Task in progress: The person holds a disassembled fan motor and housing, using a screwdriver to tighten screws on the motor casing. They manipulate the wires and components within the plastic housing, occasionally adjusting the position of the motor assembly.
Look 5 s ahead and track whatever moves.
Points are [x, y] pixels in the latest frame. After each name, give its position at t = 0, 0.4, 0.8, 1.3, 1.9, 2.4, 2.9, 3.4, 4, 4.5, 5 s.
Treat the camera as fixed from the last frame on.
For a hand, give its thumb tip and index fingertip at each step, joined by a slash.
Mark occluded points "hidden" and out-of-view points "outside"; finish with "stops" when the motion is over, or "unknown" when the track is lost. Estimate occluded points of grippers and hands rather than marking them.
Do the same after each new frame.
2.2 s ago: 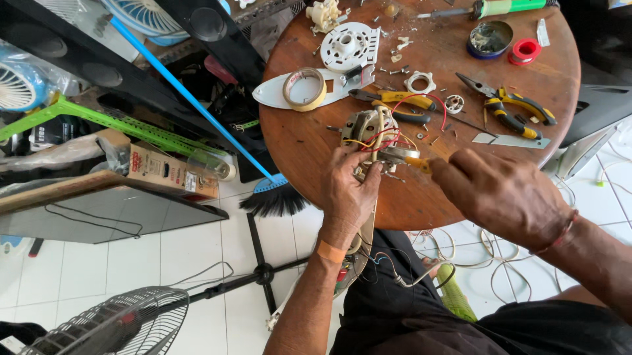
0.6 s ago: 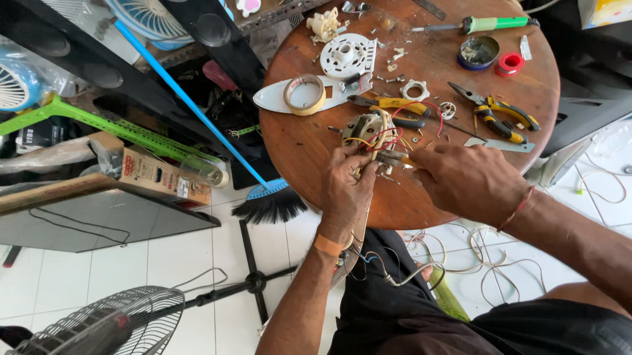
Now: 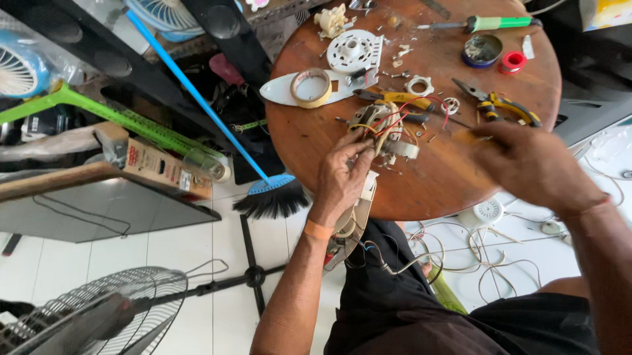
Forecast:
fan motor with attached beige housing and wires: [365, 197] [353, 198] [368, 210] [384, 208] [382, 200] [384, 203] [389, 202] [387, 203] [379, 202] stops
orange-handled screwdriver: [472, 136] [454, 133] [465, 137] stops
left hand: [372, 150]/[374, 140] [341, 198]/[323, 181] [378, 224]/[363, 218] [404, 224]/[391, 198] [381, 218]/[385, 199] [396, 221]/[391, 197] [400, 217]/[365, 183] [405, 226]/[371, 169] [382, 218]/[373, 169] [385, 219]/[363, 170] [379, 217]/[369, 168]
right hand: [476, 147]/[471, 132] [455, 139]/[453, 119] [396, 241]/[395, 214] [399, 245]/[404, 205] [408, 255]/[403, 242] [408, 282]/[402, 282] [410, 266]/[407, 258] [419, 279]/[417, 284] [406, 277]/[410, 261] [398, 237]/[400, 230] [396, 261]/[394, 255]

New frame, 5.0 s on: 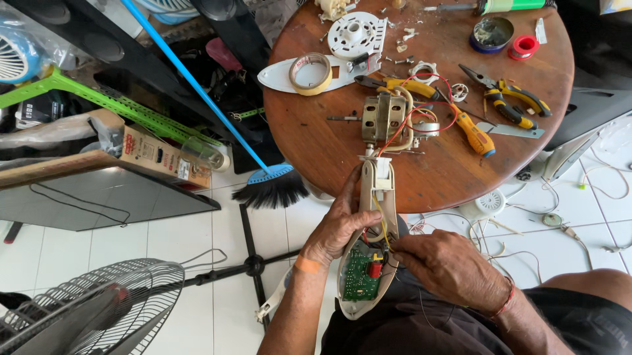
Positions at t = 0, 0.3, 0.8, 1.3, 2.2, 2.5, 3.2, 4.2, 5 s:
left hand: [378, 213]/[369, 161] [377, 210]/[369, 159] [378, 206]/[371, 160] [369, 198]/[360, 162] [356, 187]/[365, 162] [358, 187]/[365, 162] [369, 193]/[369, 160] [396, 210]/[369, 161] [368, 190]/[371, 156]
right hand: [395, 257]/[393, 251] [420, 237]/[420, 217] [367, 235]/[375, 225] [389, 228]/[397, 208] [396, 241]/[386, 230] [398, 251]/[403, 238] [394, 253]/[400, 245] [403, 266]/[394, 261] [391, 259]/[387, 243]

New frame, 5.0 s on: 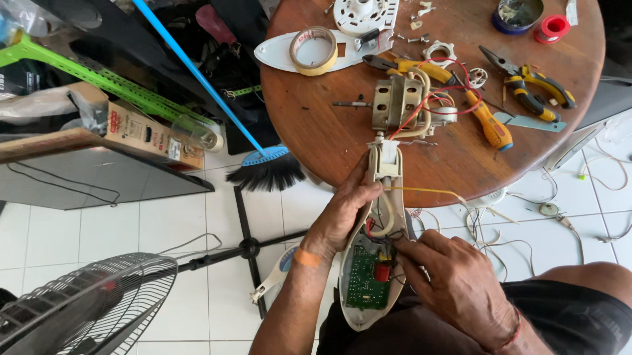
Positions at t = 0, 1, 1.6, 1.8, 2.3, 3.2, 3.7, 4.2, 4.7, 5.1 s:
fan motor with attached beige housing and wires: [387, 184] [402, 189] [396, 188] [397, 189] [394, 186] [402, 176] [392, 191] [384, 198] [383, 194] [383, 192]
left hand: [379, 186]/[382, 146] [431, 199]/[379, 149] [419, 203]/[378, 154] [419, 204]/[377, 150] [420, 201]/[372, 147] [412, 139]/[406, 124] [428, 210]/[377, 162] [384, 214]/[394, 167] [370, 195]/[383, 154] [364, 191]/[377, 155]
right hand: [401, 259]/[397, 243] [414, 257]/[408, 251] [408, 259]/[402, 250] [453, 187]/[447, 176] [468, 96]/[462, 88] [443, 109]/[437, 92] [425, 158]/[412, 130] [408, 146]/[395, 148] [405, 134]/[383, 133] [397, 133]/[391, 130]

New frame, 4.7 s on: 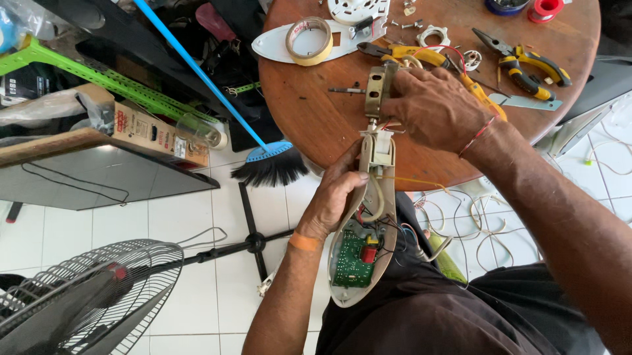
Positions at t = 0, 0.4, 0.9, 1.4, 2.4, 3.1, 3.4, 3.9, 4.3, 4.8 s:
fan motor with attached beige housing and wires: [377, 176] [378, 174] [378, 175] [379, 176] [382, 180] [382, 177] [385, 181] [393, 176] stops
left hand: [363, 175]/[376, 136] [358, 172]/[371, 138] [359, 169]/[373, 138] [368, 168]/[375, 133] [368, 171]/[378, 142] [366, 169]/[374, 139] [382, 174]/[374, 143] [405, 175]/[376, 144] [404, 171]/[383, 145] [404, 171]/[389, 156]
right hand: [398, 117]/[377, 117] [390, 115]/[384, 113] [405, 147]/[404, 136] [395, 220]/[382, 215] [410, 231]/[404, 232] [416, 237]/[416, 229] [412, 244]/[393, 224] [408, 235]/[403, 223] [415, 226]/[408, 218] [417, 240]/[407, 231]

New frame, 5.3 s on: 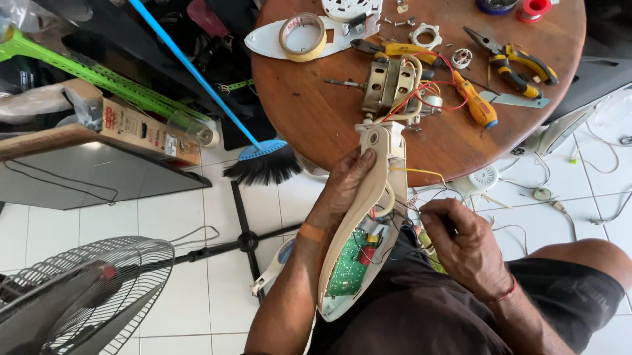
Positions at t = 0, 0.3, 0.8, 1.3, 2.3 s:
left hand: [372, 153]/[382, 150] [375, 154]/[387, 150] [370, 148]/[391, 152] [368, 142]/[395, 147] [374, 143]/[394, 145]
right hand: [425, 217]/[423, 216] [412, 234]/[406, 217] [418, 241]/[406, 225] [371, 263]/[367, 251] [405, 208]/[413, 207]

